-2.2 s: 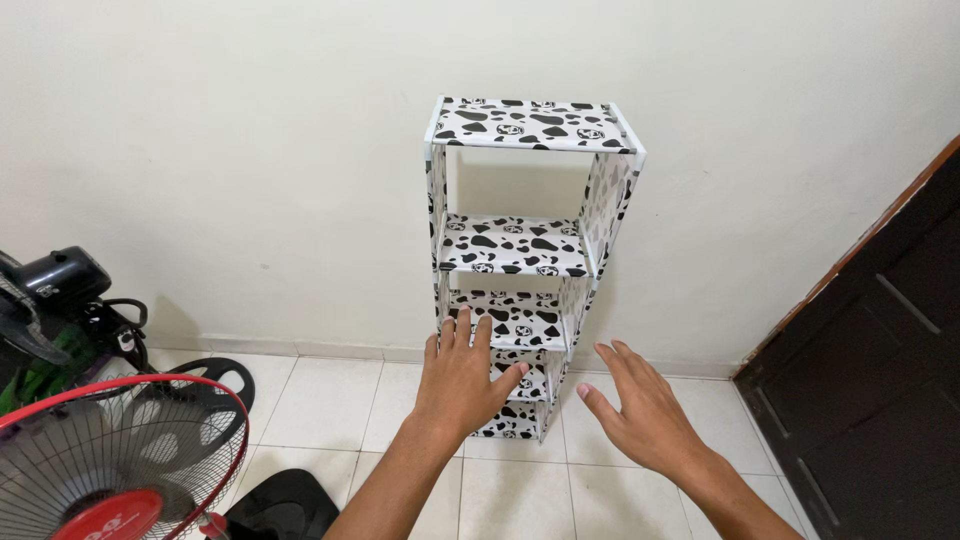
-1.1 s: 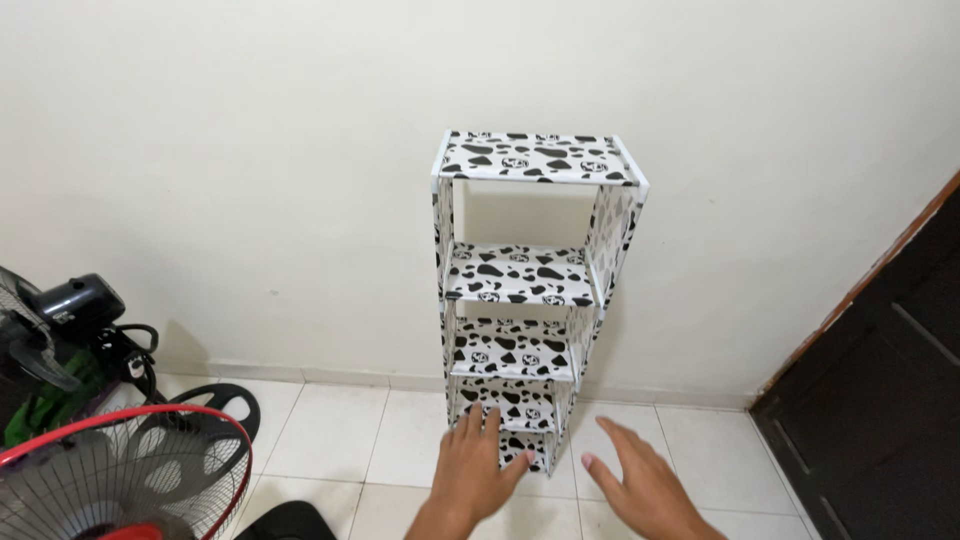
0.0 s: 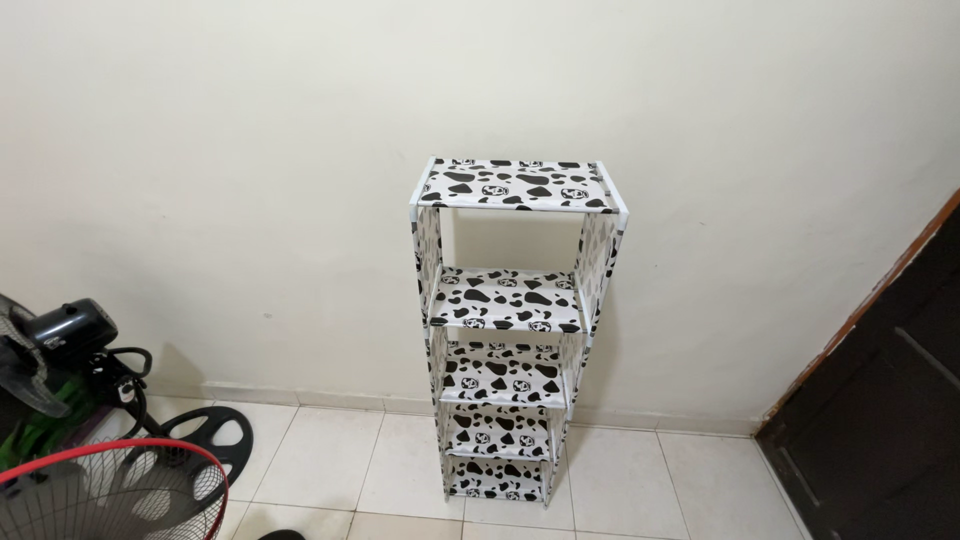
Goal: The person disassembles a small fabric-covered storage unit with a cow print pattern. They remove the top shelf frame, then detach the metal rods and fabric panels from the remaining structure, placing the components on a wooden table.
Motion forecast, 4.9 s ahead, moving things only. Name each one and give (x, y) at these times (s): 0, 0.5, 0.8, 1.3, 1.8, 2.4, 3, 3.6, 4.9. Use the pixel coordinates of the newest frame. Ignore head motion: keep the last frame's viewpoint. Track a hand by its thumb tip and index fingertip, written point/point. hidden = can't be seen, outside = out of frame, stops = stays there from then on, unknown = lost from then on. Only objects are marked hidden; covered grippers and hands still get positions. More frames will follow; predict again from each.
left hand: outside/(483, 522) (504, 499)/(482, 488) (480, 430)/(466, 425) (443, 249)/(423, 241) (426, 209)/(427, 209) (431, 214)/(431, 212) stops

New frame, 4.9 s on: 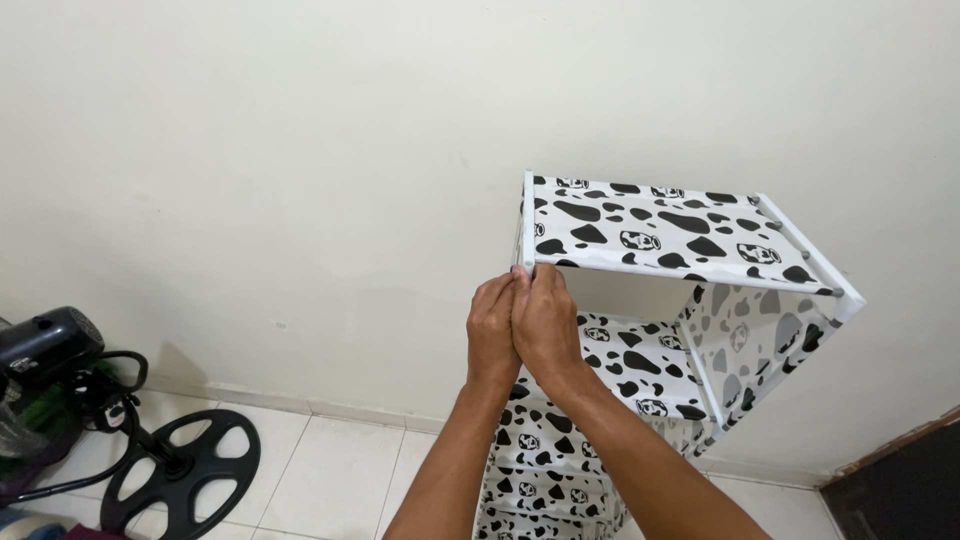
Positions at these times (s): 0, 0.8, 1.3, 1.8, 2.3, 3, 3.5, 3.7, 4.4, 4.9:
cow print storage rack: (593, 420) (596, 410) (602, 411) (601, 407) (596, 417) (610, 401) (602, 390) (602, 383) stops
right hand: (520, 270)/(527, 282) (516, 267)/(530, 281) (514, 268)/(523, 285) (515, 269)/(525, 282) (517, 274)/(531, 292) (530, 290)/(532, 287) stops

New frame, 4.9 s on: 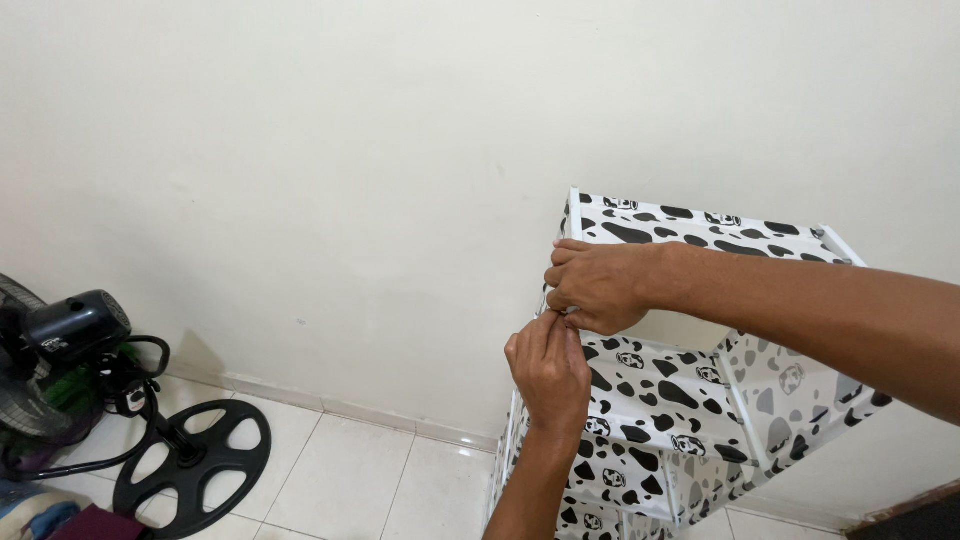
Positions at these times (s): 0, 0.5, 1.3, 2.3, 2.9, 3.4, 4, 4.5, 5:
cow print storage rack: (638, 432) (638, 435) (645, 441) (661, 447) (667, 453) (673, 446) (722, 453) (707, 446) (705, 451)
cow print shelf panel with frame: (714, 264) (715, 266) (723, 271) (707, 273) (699, 275) (740, 273) (720, 263) (732, 260) (740, 263)
left hand: (572, 328)/(563, 313) (573, 329)/(563, 315) (569, 330)/(559, 315) (567, 304)/(553, 295) (555, 297)/(545, 301) (958, 380)/(947, 353) (916, 391)/(867, 362) (931, 401)/(881, 370) (951, 388)/(907, 359)
right hand: (568, 327)/(573, 319) (570, 327)/(576, 320) (568, 329)/(568, 299) (874, 346)/(899, 320) (902, 387)/(862, 375) (918, 381)/(874, 364) (888, 394)/(864, 390) (890, 384)/(875, 392) (909, 382)/(883, 376)

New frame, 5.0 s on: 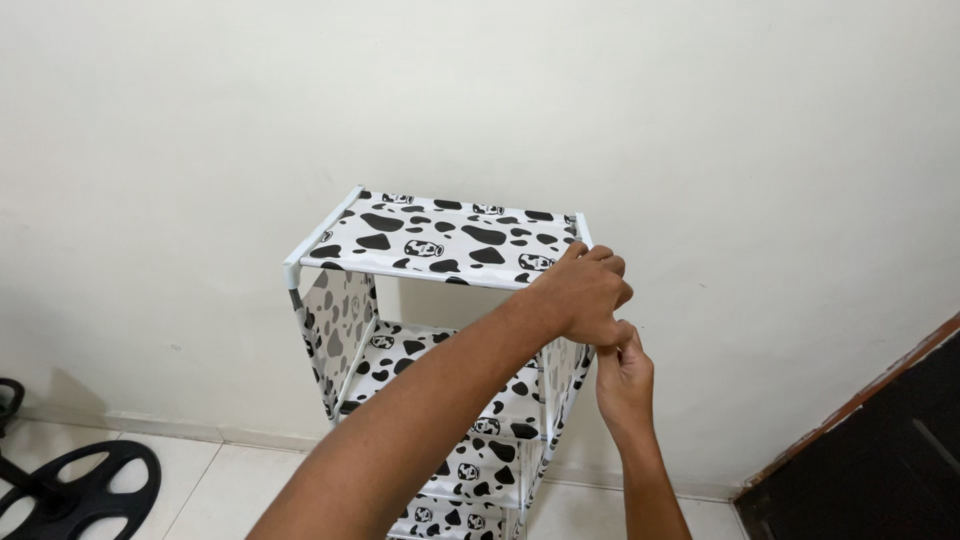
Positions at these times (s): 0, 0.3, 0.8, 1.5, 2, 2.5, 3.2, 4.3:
cow print storage rack: (447, 417) (439, 415) (440, 426) (441, 437) (429, 429) (438, 426) (412, 404) (409, 407)
cow print shelf panel with frame: (450, 241) (445, 246) (445, 250) (462, 277) (454, 269) (454, 271) (414, 253) (399, 245)
left hand: (616, 332)/(600, 312) (579, 311)/(569, 289) (333, 280)/(355, 291) (372, 251)/(381, 252) (473, 320)/(458, 309) (436, 314)/(448, 305) (360, 263)/(352, 275) (548, 315)/(518, 320)
right hand: (603, 332)/(592, 331) (602, 341)/(588, 336) (600, 271)/(585, 291) (588, 349)/(571, 390) (623, 297)/(629, 273) (618, 319)/(610, 306) (532, 342)/(513, 341) (532, 340)/(514, 335)

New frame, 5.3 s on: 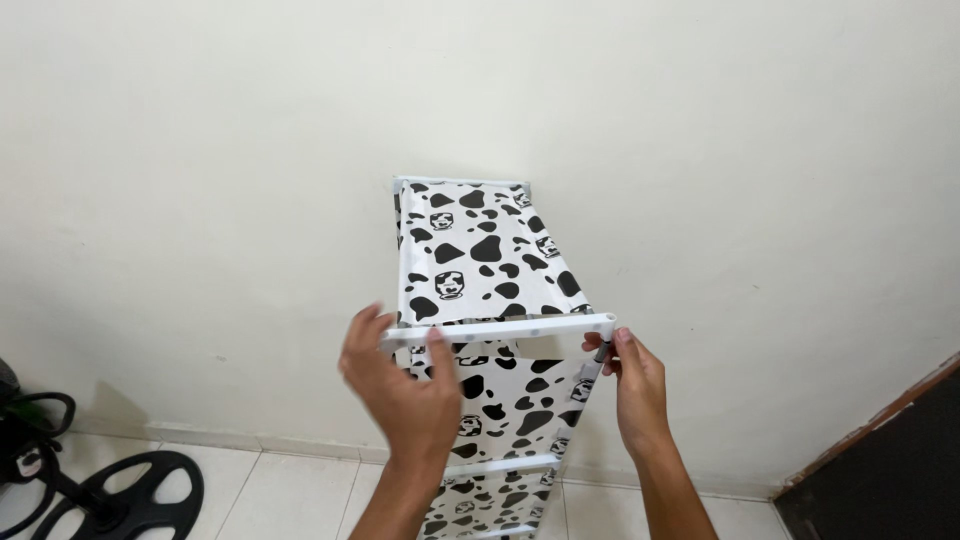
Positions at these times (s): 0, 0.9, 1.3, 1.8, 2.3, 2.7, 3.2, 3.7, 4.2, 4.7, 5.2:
cow print storage rack: (483, 413) (478, 400) (487, 396) (490, 395) (487, 391) (490, 391) (482, 390) (483, 386) (496, 381) (534, 389) (536, 400)
cow print shelf panel with frame: (480, 252) (508, 263) (513, 261) (518, 263) (503, 254) (504, 246) (504, 237) (504, 236) (502, 239) (507, 248) (510, 239)
left hand: (438, 337)/(400, 318) (361, 241)/(380, 257) (387, 270)/(366, 262) (475, 400)/(460, 376) (446, 367)/(433, 345) (407, 329)/(397, 318) (365, 276)/(366, 275) (364, 276)/(363, 272) (588, 321)/(595, 288) (626, 330)/(617, 317) (626, 299)/(627, 295)
right hand: (622, 331)/(587, 344) (503, 390)/(481, 408) (456, 372)/(451, 386) (489, 379)/(481, 392) (676, 289)/(683, 280) (665, 298)/(655, 294) (648, 325)/(638, 314) (648, 324)/(643, 311) (642, 330)/(633, 315) (643, 326)/(624, 334) (647, 323)/(630, 324)

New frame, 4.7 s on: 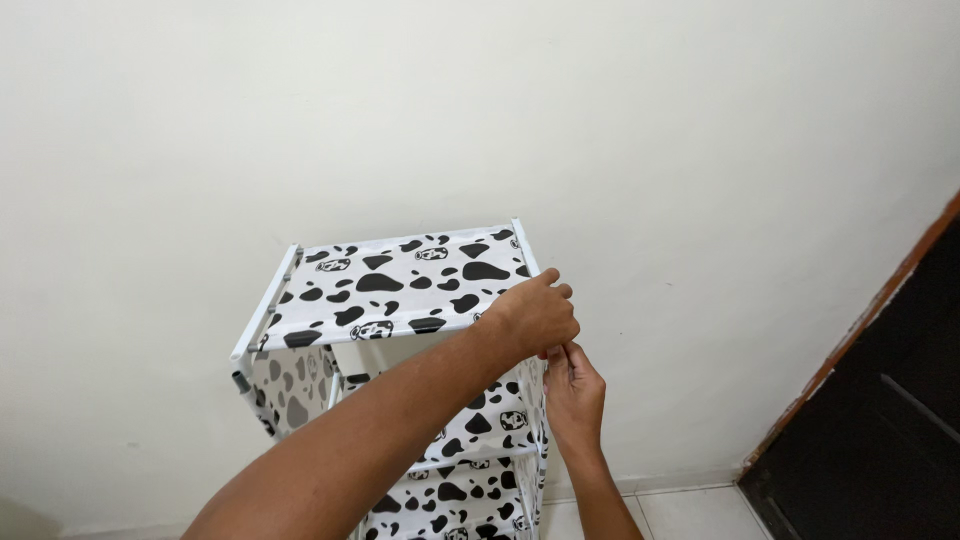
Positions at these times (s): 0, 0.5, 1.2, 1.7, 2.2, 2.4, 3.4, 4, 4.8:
cow print storage rack: (435, 441) (437, 453) (395, 496) (395, 496) (395, 496) (395, 496) (395, 496) hidden hidden
cow print shelf panel with frame: (402, 288) (403, 279) (396, 251) outside (408, 229) (442, 261) (643, 510) outside hidden
left hand: (538, 350)/(527, 339) (531, 319)/(531, 315) (495, 263)/(501, 216) (447, 54)/outside (213, 296)/(238, 281) (267, 349)/(291, 337) (489, 459)/(508, 464) outside outside
right hand: (553, 343)/(538, 355) (556, 340)/(542, 343) (541, 348)/(552, 329) (480, 292)/(444, 300) (554, 293)/(539, 279) (578, 319)/(566, 300) outside unknown

